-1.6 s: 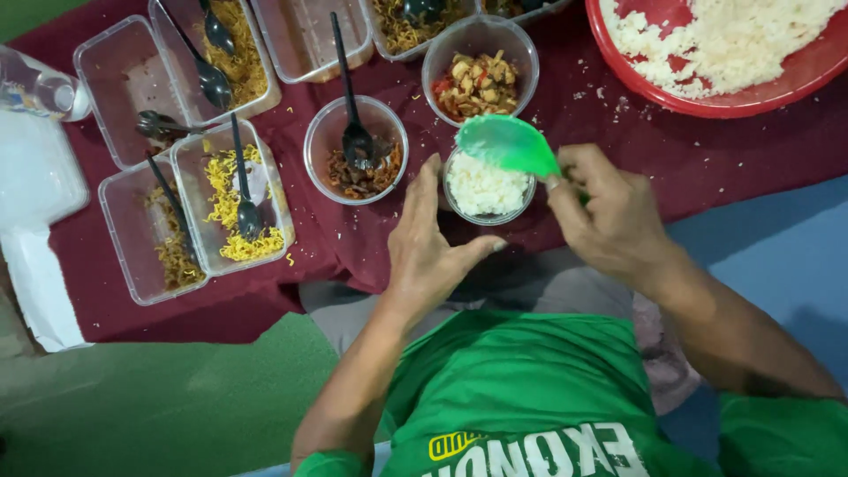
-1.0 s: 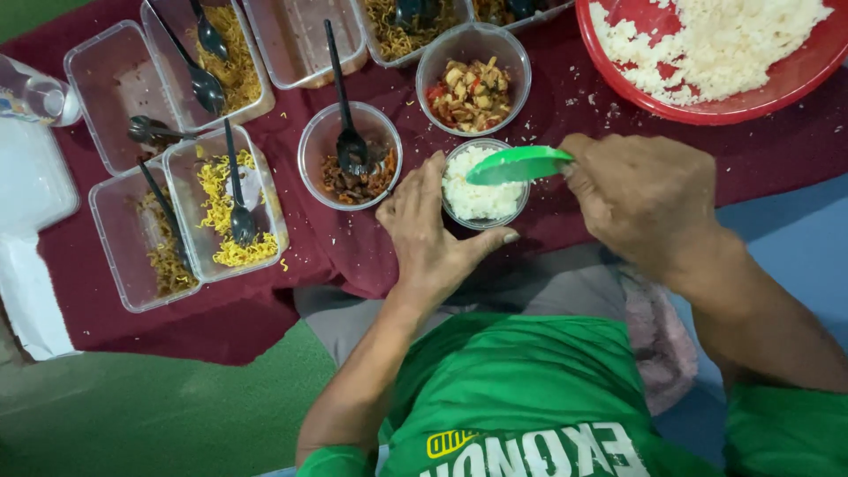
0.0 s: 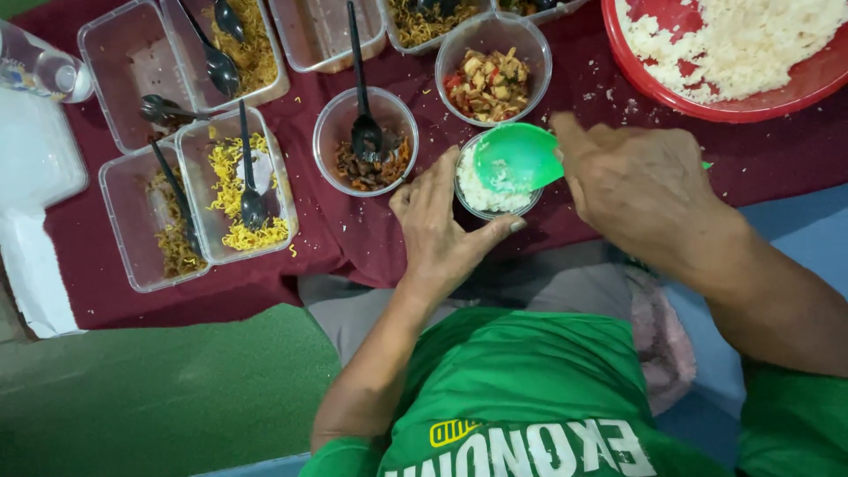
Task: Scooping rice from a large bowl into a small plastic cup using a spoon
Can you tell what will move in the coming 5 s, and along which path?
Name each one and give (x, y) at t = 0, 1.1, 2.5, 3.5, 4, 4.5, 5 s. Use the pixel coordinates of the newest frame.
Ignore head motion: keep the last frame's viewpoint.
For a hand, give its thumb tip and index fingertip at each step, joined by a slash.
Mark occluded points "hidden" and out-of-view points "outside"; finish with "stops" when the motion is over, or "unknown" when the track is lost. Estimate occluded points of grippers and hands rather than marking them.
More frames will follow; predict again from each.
green plastic rice spoon: (521, 158) (518, 156) (535, 144) (471, 177) (467, 188) (454, 198) (454, 198)
small clear plastic cup of rice: (498, 176) (498, 178) (499, 177) (448, 201) stops
left hand: (522, 224)/(456, 153) (521, 224)/(454, 152) (521, 227)/(453, 150) (484, 241)/(403, 181) (485, 247)/(404, 182) (482, 247)/(405, 185) (483, 250)/(411, 182)
right hand: (567, 154)/(561, 134) (546, 217)/(547, 154) (532, 174)/(536, 137) (477, 206)/(479, 178) (498, 208)/(479, 184) (497, 196)/(479, 184) (502, 206)/(476, 188)

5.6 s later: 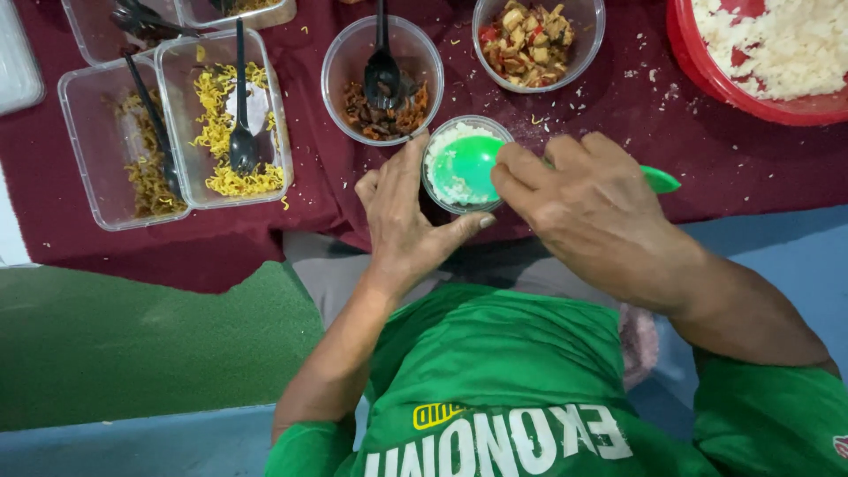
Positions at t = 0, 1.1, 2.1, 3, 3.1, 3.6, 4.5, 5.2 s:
green plastic rice spoon: (474, 167) (477, 160) (513, 143) (478, 159) (479, 157) (487, 156) (495, 153) (492, 144)
small clear plastic cup of rice: (468, 164) (472, 165) (477, 162) (478, 162) (477, 162) (481, 155) stops
left hand: (494, 222)/(425, 139) (493, 223)/(430, 138) (484, 220)/(423, 141) (487, 219)/(434, 138) (489, 219)/(431, 138) (481, 209)/(432, 139) (476, 202)/(439, 142) (495, 213)/(435, 129)
right hand: (527, 181)/(505, 164) (528, 185)/(509, 166) (514, 183)/(529, 133) (534, 165)/(508, 156) (529, 172)/(511, 162) (553, 157)/(525, 156) (541, 151)/(529, 147) (551, 179)/(523, 159)

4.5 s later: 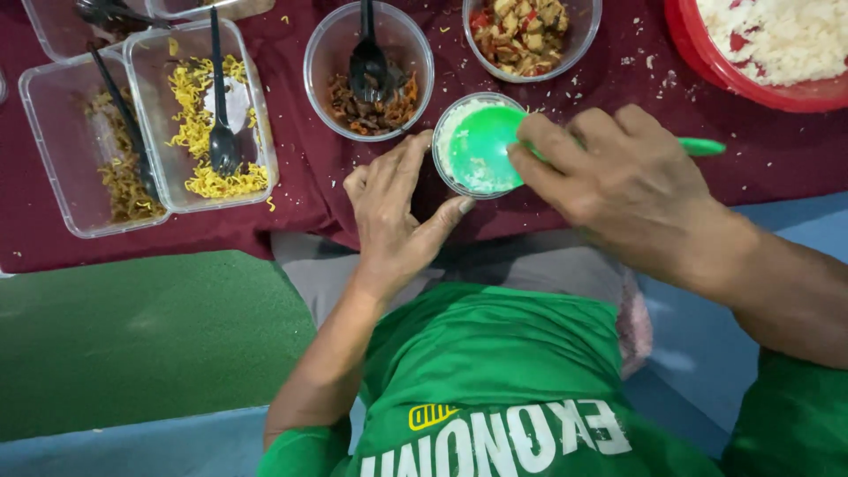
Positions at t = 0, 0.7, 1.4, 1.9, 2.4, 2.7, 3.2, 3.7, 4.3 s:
green plastic rice spoon: (490, 146) (487, 136) (483, 131) (484, 134) (522, 114) (508, 120) (510, 127) (491, 128) (481, 131)
left hand: (472, 198)/(430, 136) (491, 208)/(425, 122) (489, 194)/(433, 119) (488, 186)/(435, 115) (496, 199)/(435, 124) (499, 210)/(429, 137) (493, 206)/(422, 134) (501, 195)/(431, 120) (503, 194)/(434, 121)
right hand: (539, 143)/(526, 139) (549, 171)/(520, 152) (533, 158)/(522, 144) (544, 141)/(507, 139) (548, 142)/(544, 115) (533, 151)/(528, 127) (566, 154)/(535, 142) (544, 163)/(526, 144) (545, 137)/(509, 138)

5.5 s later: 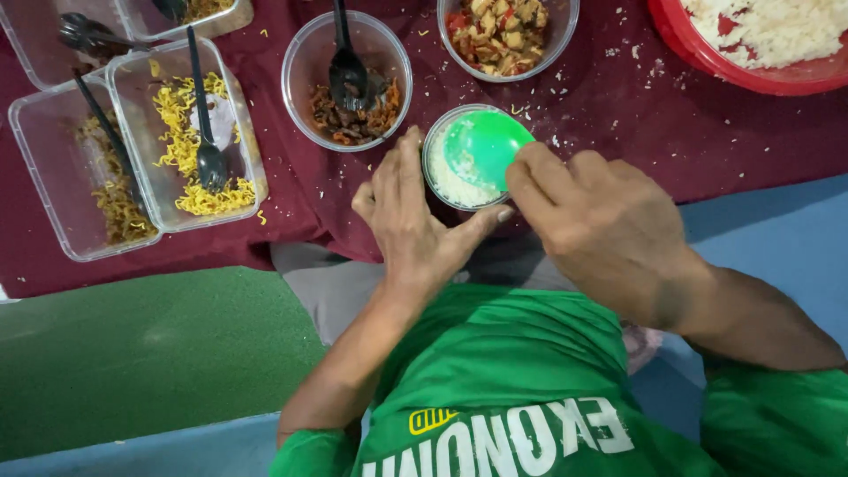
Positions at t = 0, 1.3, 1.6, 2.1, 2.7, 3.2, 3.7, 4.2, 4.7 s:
green plastic rice spoon: (489, 150) (513, 131) (495, 101) (498, 117) (469, 147) (459, 146) (505, 134) (496, 106) (469, 138)
small clear plastic cup of rice: (470, 158) (475, 157) (465, 154) (458, 155) (460, 154) (460, 154) (456, 153) stops
left hand: (511, 213)/(408, 137) (512, 210)/(418, 132) (499, 211)/(408, 140) (493, 213)/(394, 144) (485, 194)/(400, 138) (486, 196)/(404, 139) (493, 205)/(392, 141) (483, 211)/(406, 164) (484, 203)/(388, 142)
right hand: (541, 170)/(527, 171) (540, 165)/(534, 164) (523, 135)/(512, 123) (538, 156)/(532, 133) (499, 193)/(500, 181) (505, 186)/(499, 176) (509, 177)/(513, 146) (498, 144)/(503, 92) (510, 169)/(498, 159)

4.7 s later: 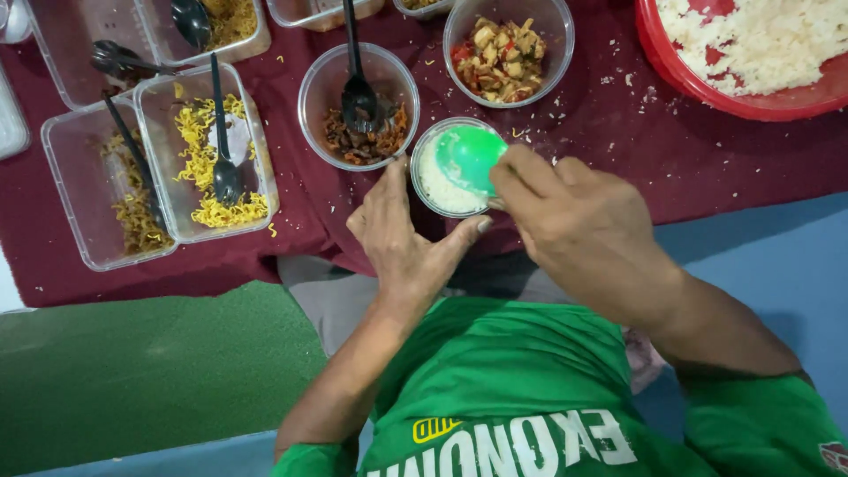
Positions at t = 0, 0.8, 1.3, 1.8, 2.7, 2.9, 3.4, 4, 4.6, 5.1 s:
green plastic rice spoon: (473, 159) (455, 160) (505, 136) (495, 125) (466, 165) (461, 169) (452, 167) stops
left hand: (487, 220)/(397, 161) (485, 213)/(407, 158) (486, 216)/(400, 144) (489, 249)/(411, 143) (491, 221)/(407, 146) (483, 212)/(406, 145) (477, 216)/(408, 148) (488, 230)/(411, 146) (491, 226)/(410, 144) (488, 221)/(411, 144)
right hand: (511, 188)/(500, 179) (523, 178)/(491, 171) (488, 177)/(508, 122) (497, 159)/(496, 129) (499, 205)/(501, 177) (497, 209)/(492, 177) (496, 219)/(485, 170) (483, 201)/(465, 177) (504, 191)/(487, 175) (499, 184)/(469, 175)

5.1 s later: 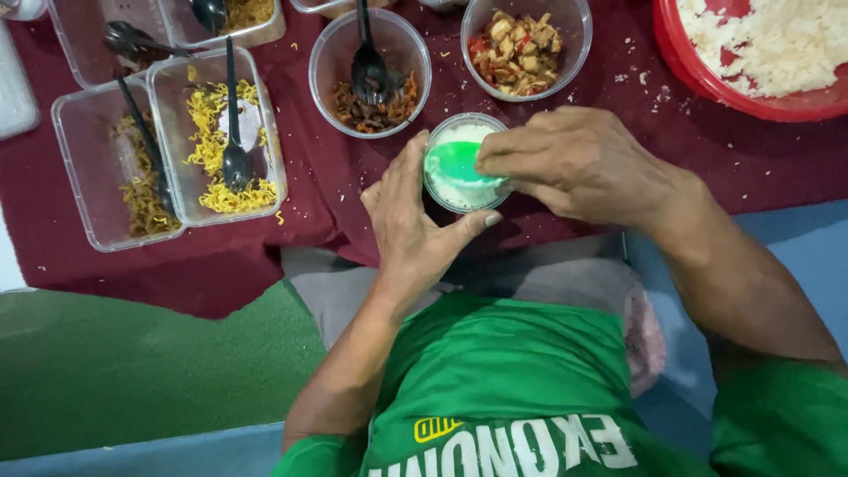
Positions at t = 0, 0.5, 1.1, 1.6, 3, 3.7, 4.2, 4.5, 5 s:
green plastic rice spoon: (461, 162) (516, 157) (508, 117) (506, 115) (462, 162) (465, 161) (483, 151) (499, 131) (473, 164)
left hand: (498, 216)/(424, 136) (491, 217)/(418, 142) (485, 226)/(395, 156) (497, 228)/(392, 157) (504, 217)/(427, 139) stops
right hand: (510, 179)/(481, 169) (501, 191)/(518, 154) (503, 159)/(513, 119) (507, 156)/(512, 112) (516, 195)/(488, 172) (517, 193)/(493, 164) (508, 189)/(492, 165) (530, 159)/(519, 179) (528, 190)/(499, 176)

